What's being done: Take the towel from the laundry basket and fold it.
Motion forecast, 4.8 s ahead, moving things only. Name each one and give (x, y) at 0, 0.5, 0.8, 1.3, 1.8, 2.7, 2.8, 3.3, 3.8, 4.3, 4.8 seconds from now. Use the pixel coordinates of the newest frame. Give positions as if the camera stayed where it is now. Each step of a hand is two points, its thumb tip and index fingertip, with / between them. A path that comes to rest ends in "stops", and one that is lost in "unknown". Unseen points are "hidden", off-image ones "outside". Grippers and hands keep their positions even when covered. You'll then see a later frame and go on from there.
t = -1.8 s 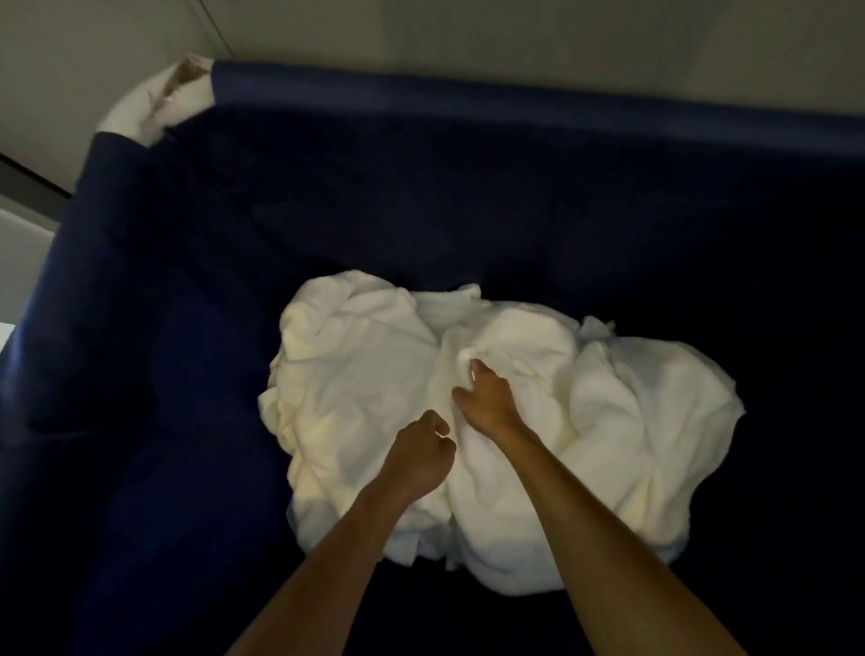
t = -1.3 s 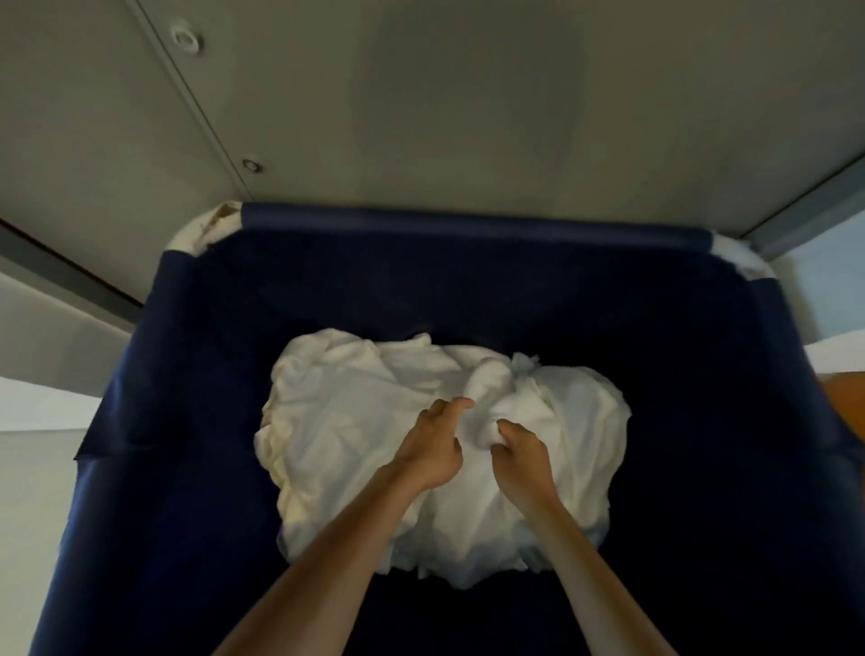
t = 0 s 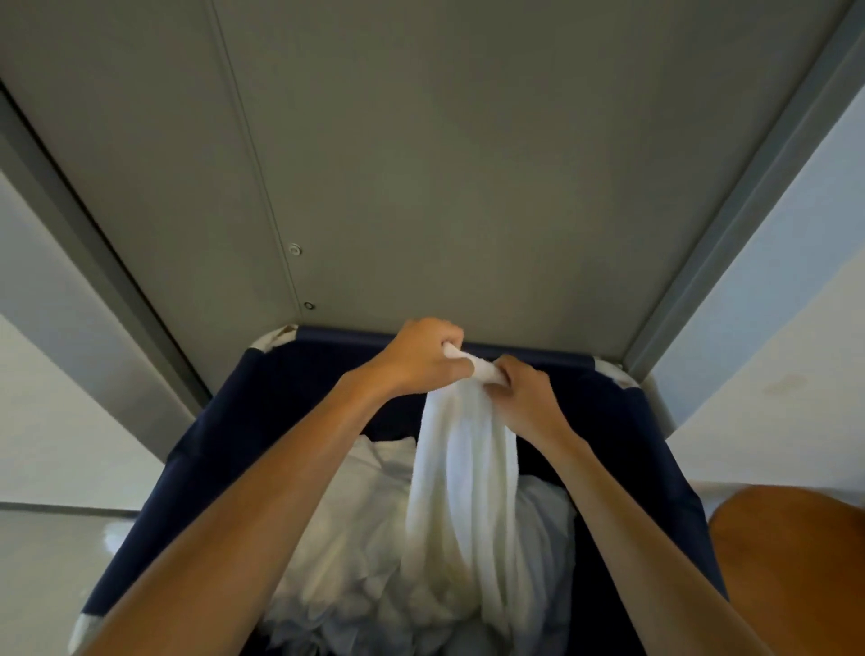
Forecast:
white towel: (464, 494) (442, 397) (431, 380) (416, 392) (415, 391) (379, 413) (375, 420) (381, 433) (374, 441) (375, 443) (382, 429)
left hand: (461, 366)/(441, 362) (415, 242)/(413, 240) (403, 218)/(415, 214) (357, 210)/(369, 226) (391, 265)/(399, 257) (370, 282)/(376, 278) (389, 291)/(389, 288) (381, 275)/(402, 285) (376, 277)/(412, 278) (388, 295)/(411, 285) (413, 264)/(410, 274)
right hand: (490, 381)/(489, 385) (479, 231)/(477, 230) (528, 235)/(507, 214) (500, 305)/(503, 313) (492, 196)/(471, 191) (438, 242)/(433, 258) (420, 231)/(412, 244) (423, 302)/(428, 324) (413, 304)/(407, 295) (391, 344)/(414, 352) (413, 360)/(437, 363)

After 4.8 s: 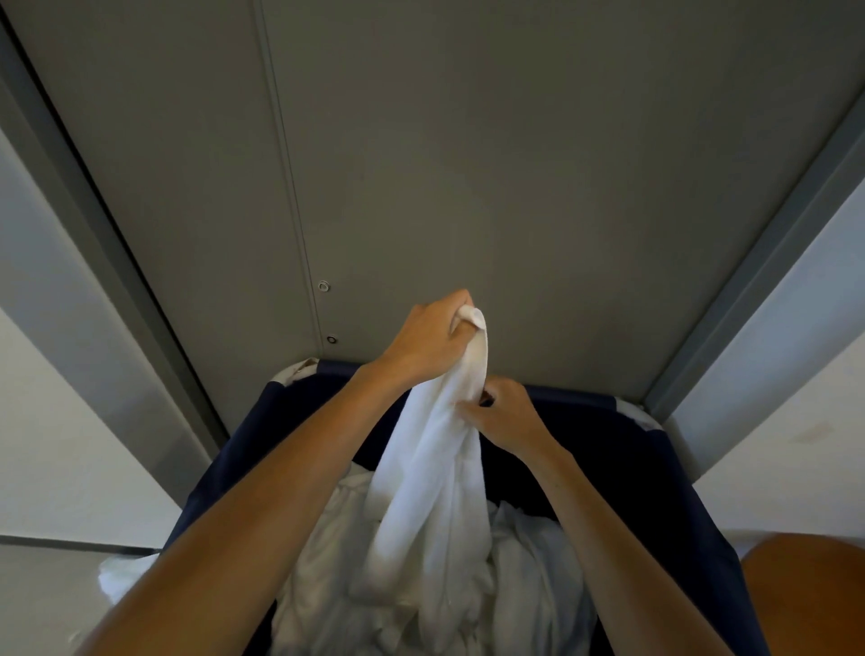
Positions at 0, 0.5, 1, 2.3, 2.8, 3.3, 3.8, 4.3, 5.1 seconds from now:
white towel: (432, 480) (425, 456) (442, 480) (417, 484) (392, 486) (440, 506) (423, 514) (447, 524) (430, 549)
left hand: (466, 315)/(463, 324) (363, 323)/(362, 296) (465, 368)/(463, 366) (402, 362)/(422, 369) (353, 368)/(369, 376) (448, 436)/(450, 412) (441, 411)/(452, 414) (411, 447)/(417, 442) (427, 458)/(442, 457)
right hand: (459, 408)/(486, 412) (489, 398)/(505, 404) (476, 399)/(473, 388) (487, 448)/(486, 454) (455, 453)/(454, 452) (452, 410)/(436, 420) (445, 468)/(457, 461) (499, 464)/(512, 463) (495, 484)/(499, 490)

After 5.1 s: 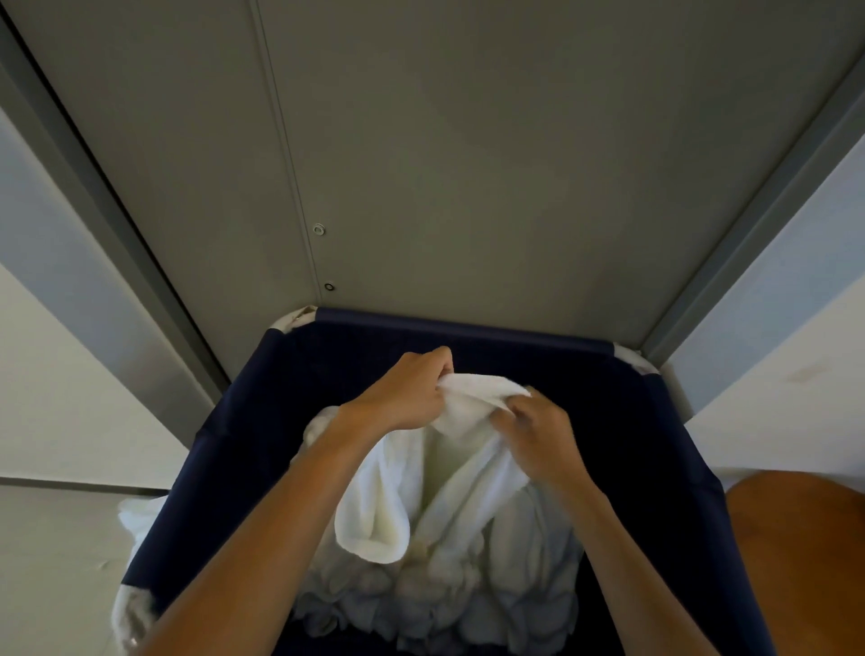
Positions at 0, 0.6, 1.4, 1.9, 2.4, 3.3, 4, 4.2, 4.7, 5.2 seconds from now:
white towel: (430, 473) (432, 508) (428, 543) (434, 524) (437, 526) (443, 546) (440, 524) (432, 526) (418, 537) (422, 514)
left hand: (426, 389)/(442, 387) (437, 437)/(449, 432) (461, 465)/(467, 464) (419, 450)/(431, 455) (423, 454)/(432, 464) (443, 454)/(465, 450) (424, 439)/(463, 448) (429, 448)/(475, 470) (408, 471)/(439, 500) (375, 462)/(396, 457)
right hand: (493, 414)/(497, 420) (495, 469)/(463, 455) (463, 514)/(466, 480) (485, 492)/(493, 496) (501, 485)/(517, 503) (452, 516)/(465, 512) (514, 541)/(528, 548) (492, 504)/(511, 516) (471, 513)/(460, 506) (498, 481)/(492, 486)

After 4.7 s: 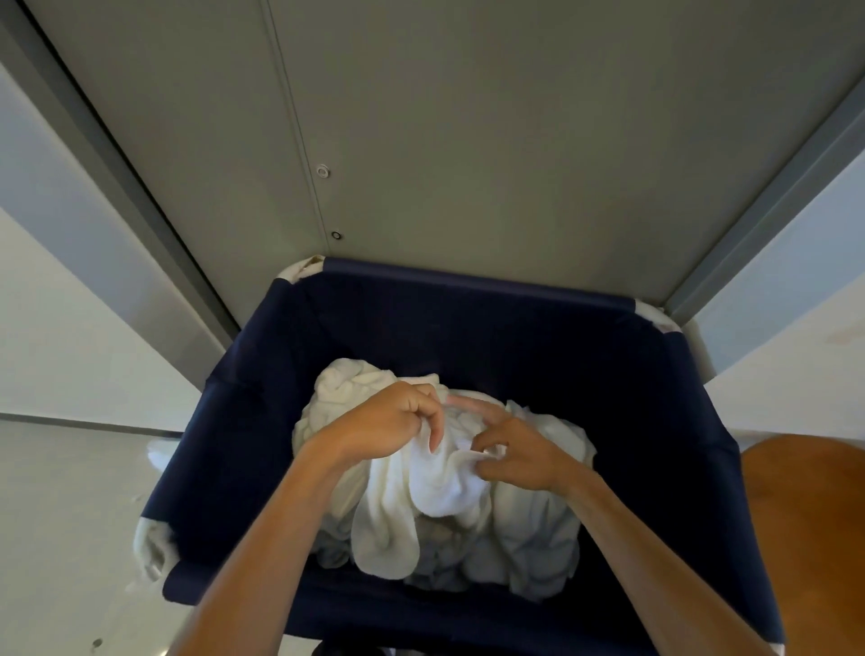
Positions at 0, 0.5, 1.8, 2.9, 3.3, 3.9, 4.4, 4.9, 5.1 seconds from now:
white towel: (419, 487) (424, 465) (452, 498) (473, 497) (484, 493) (484, 477) (488, 437) (493, 452) (488, 456)
left hand: (409, 423)/(439, 453) (377, 413)/(398, 409) (491, 414)/(497, 412) (491, 418)/(490, 421) (498, 417)/(492, 419) (457, 424)/(463, 421) (389, 438)/(393, 437) (368, 445)/(381, 456) (357, 457)/(369, 469)
right hand: (474, 466)/(463, 459) (503, 435)/(497, 440) (504, 432)/(508, 429) (514, 409)/(517, 410) (516, 400)/(522, 405) (527, 396)/(531, 398) (611, 341)/(614, 343) (627, 348)/(622, 343) (630, 348)/(628, 343)

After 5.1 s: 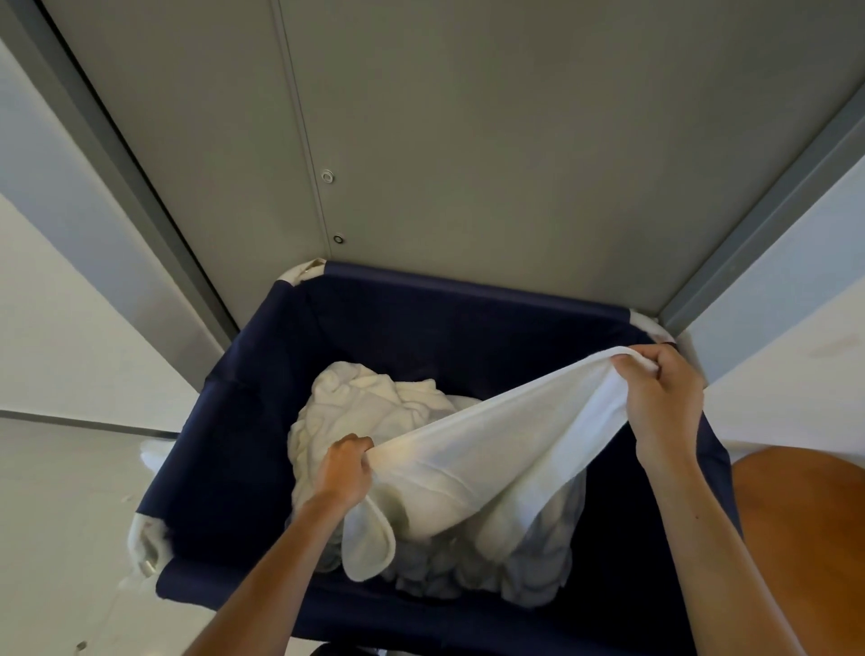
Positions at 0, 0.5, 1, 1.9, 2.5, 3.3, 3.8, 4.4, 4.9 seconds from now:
white towel: (484, 457) (446, 473) (453, 450) (449, 430) (439, 486) (445, 474) (470, 445) (469, 448) (460, 358)
left hand: (354, 457)/(366, 469) (439, 405)/(465, 414) (396, 425)/(410, 418) (360, 406)/(350, 427) (445, 441)/(444, 450) (423, 434)/(431, 438) (393, 466)/(397, 423) (361, 403)/(364, 399) (334, 254)/(333, 246)
right hand: (624, 353)/(621, 349) (461, 439)/(461, 440) (499, 398)/(505, 405) (555, 378)/(555, 382) (462, 436)/(465, 443) (480, 446)/(479, 443) (533, 416)/(532, 411) (588, 408)/(578, 401) (657, 317)/(640, 296)

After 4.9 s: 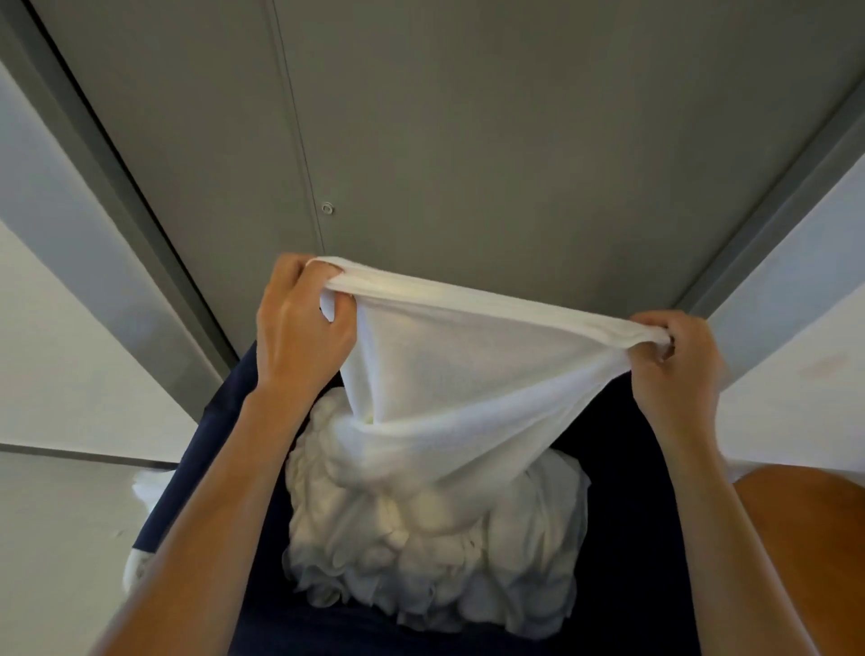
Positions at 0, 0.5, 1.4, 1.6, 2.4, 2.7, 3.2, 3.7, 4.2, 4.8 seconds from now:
white towel: (459, 385) (458, 357) (462, 405) (462, 417) (528, 409) (689, 465) outside outside outside outside
left hand: (337, 287)/(337, 280) (325, 212)/(330, 208) (347, 308)/(338, 268) (350, 324)/(355, 309) (429, 292)/(433, 297) (576, 305)/(582, 324) outside outside outside outside
right hand: (647, 343)/(630, 322) (680, 276)/(669, 254) (608, 347)/(615, 307) (602, 367)/(616, 323) (749, 420)/(743, 417) outside outside outside outside outside

